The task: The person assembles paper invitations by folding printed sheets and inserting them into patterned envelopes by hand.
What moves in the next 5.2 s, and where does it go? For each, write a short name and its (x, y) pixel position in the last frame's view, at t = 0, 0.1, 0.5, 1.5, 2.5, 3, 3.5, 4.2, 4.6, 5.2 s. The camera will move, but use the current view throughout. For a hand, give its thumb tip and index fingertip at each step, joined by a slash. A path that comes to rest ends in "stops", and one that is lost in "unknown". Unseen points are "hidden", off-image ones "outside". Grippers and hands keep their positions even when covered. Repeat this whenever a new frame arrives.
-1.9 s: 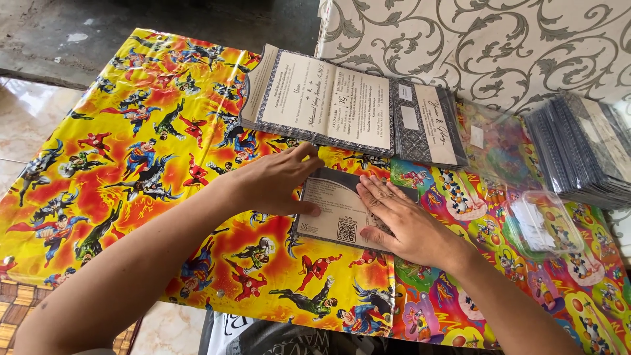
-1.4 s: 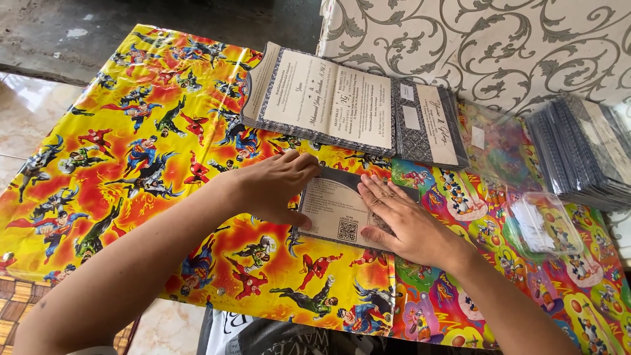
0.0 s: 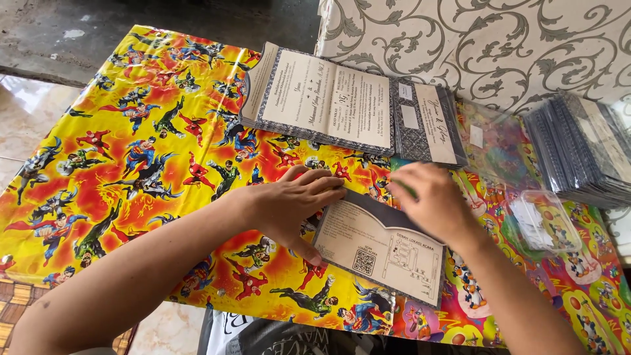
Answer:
folded invitation in clear sleeve: (380, 247) (380, 245) (375, 234) (383, 207) (388, 154) (441, 117) (435, 124) (429, 121) stops
left hand: (323, 271)/(342, 194) (322, 271)/(340, 195) (316, 269)/(342, 184) (331, 228)/(337, 196) (322, 132)/(313, 111) (329, 146)/(319, 115) (327, 150)/(316, 112) (330, 149)/(317, 115) (330, 150)/(317, 116) (325, 148)/(314, 118)
right hand: (390, 189)/(391, 179) (413, 178)/(418, 169) (470, 173)/(490, 163) (420, 178)/(422, 167) (434, 174)/(445, 183) (452, 157)/(478, 133) (437, 163)/(456, 144) (473, 170)/(491, 155) (484, 174)/(495, 177) (494, 162)/(500, 169)

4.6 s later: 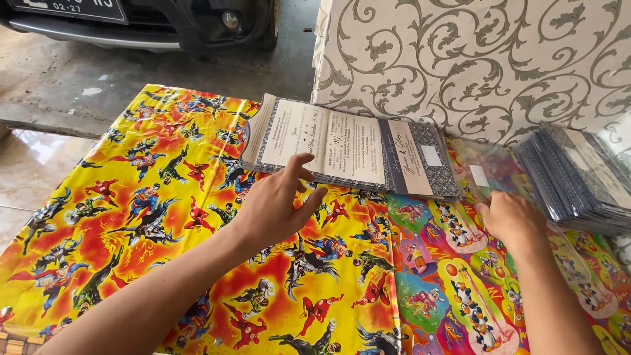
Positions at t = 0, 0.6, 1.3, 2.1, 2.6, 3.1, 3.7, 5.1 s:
clear plastic sleeve with label: (493, 176) (491, 176) (395, 203) (360, 253) (360, 256) (347, 282) (355, 269) (352, 270)
left hand: (325, 191)/(312, 159) (321, 189)/(310, 161) (338, 211)/(321, 165) (337, 262)/(333, 217) (338, 251)/(333, 233) (346, 258)/(339, 260) (345, 249)/(334, 251) (334, 251)/(325, 252)
right hand: (481, 207)/(493, 208) (489, 194)/(497, 200) (402, 238)/(394, 240) (387, 234)/(383, 208) (385, 242)/(380, 224) (380, 246)/(373, 245) (392, 225)/(398, 228) (406, 222)/(398, 215)

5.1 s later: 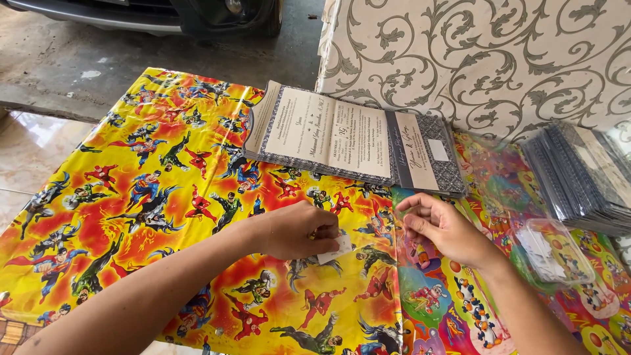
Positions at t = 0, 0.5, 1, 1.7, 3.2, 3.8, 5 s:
clear plastic sleeve with label: (355, 264) (350, 265) (350, 265) (362, 240) stops
left hand: (337, 244)/(327, 245) (334, 247)/(327, 244) (337, 241)/(327, 243) (337, 224)/(334, 225) (337, 222)/(335, 220) (336, 225)/(332, 225) (338, 227)/(332, 229)
right hand: (410, 217)/(402, 210) (411, 184)/(410, 173) (413, 191)/(411, 181) (413, 216)/(400, 222) (419, 213)/(409, 213) (418, 206)/(407, 208) (425, 208)/(411, 202)

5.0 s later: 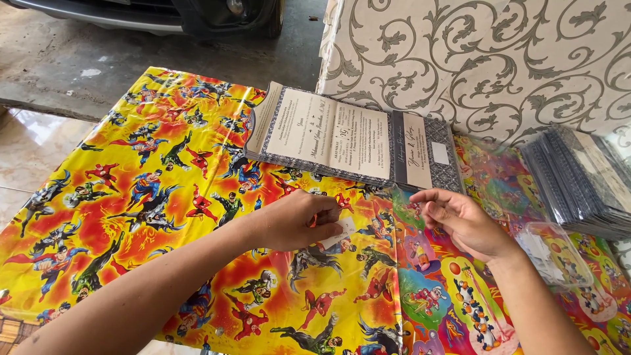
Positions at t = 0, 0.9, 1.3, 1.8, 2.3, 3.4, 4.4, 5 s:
clear plastic sleeve with label: (360, 239) (360, 238) (360, 238) (361, 241) (356, 258) (365, 223) (320, 255) (320, 255)
left hand: (339, 228)/(333, 229) (338, 224)/(334, 225) (338, 225)/(334, 226) (338, 231)/(329, 233) (337, 249)/(328, 247) (325, 224)/(341, 218) (321, 220)/(332, 208) (299, 172)/(303, 136)
right hand: (426, 210)/(412, 203) (413, 232)/(405, 227) (416, 219)/(415, 219) (419, 209)/(410, 212) (416, 216)/(409, 217) (416, 218)/(413, 217) (388, 209)/(378, 191) (389, 210)/(378, 187)

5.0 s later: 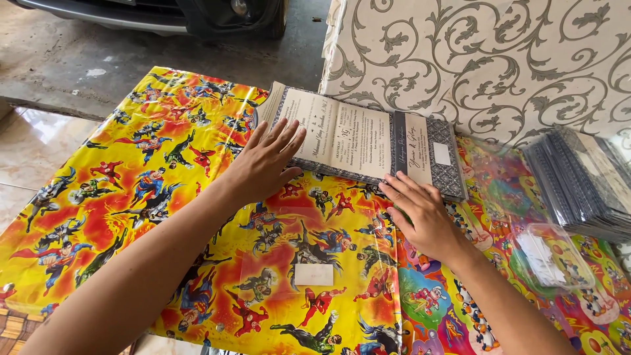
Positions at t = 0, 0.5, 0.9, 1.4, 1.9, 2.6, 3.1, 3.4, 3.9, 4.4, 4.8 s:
clear plastic sleeve with label: (315, 254) (315, 254) (315, 254) (315, 254) (315, 254) (315, 254) (315, 254) (315, 254) (315, 254) (315, 254) (341, 250)
printed invitation sheet: (348, 139) (347, 138) (346, 139) (336, 136) (373, 149) (388, 169) (366, 177) (370, 164) (391, 172) (434, 154) (402, 163)
left hand: (300, 171)/(304, 135) (293, 167)/(303, 141) (294, 163)/(301, 144) (287, 153)/(288, 149) (303, 146)/(300, 155) (313, 177)/(320, 145) (342, 221)/(337, 163) (326, 183)/(303, 113) (341, 202)/(341, 189) (354, 219)/(356, 207) (354, 236)/(365, 226)
right hand: (389, 210)/(378, 187) (388, 211)/(378, 194) (389, 210)/(378, 195) (390, 209)/(382, 190) (397, 209)/(436, 159) (423, 192)/(422, 180) (414, 197)/(437, 177) (425, 189)/(455, 165) (442, 188)/(452, 175) (404, 224)/(399, 240) (389, 231)/(386, 248)

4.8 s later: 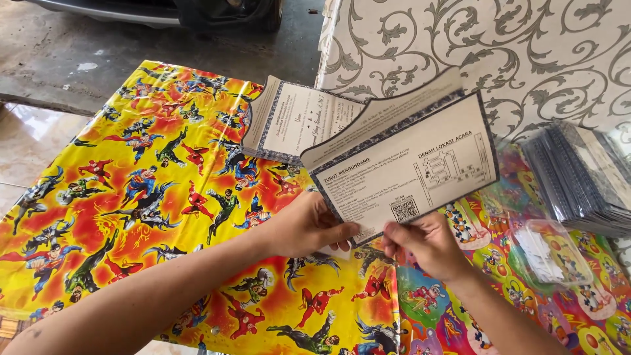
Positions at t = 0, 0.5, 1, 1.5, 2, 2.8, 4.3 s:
clear plastic sleeve with label: (340, 254) (343, 263) (340, 266) (337, 265) (332, 266) (331, 264) (357, 288)
printed invitation sheet: (402, 161) (397, 154) (422, 162) (386, 153) (403, 163) (372, 157) (368, 286)
left hand: (353, 236)/(364, 225) (348, 230)/(361, 208) (361, 248)/(378, 223) (353, 237)/(368, 223) (359, 246)/(369, 236) (336, 238)/(356, 216) (341, 240)/(347, 231)
right hand: (389, 230)/(386, 247) (433, 197)/(429, 209) (382, 234)/(382, 247) (447, 178)/(445, 187) (380, 233)/(377, 244) (459, 175)/(455, 177) (401, 244)/(389, 236)

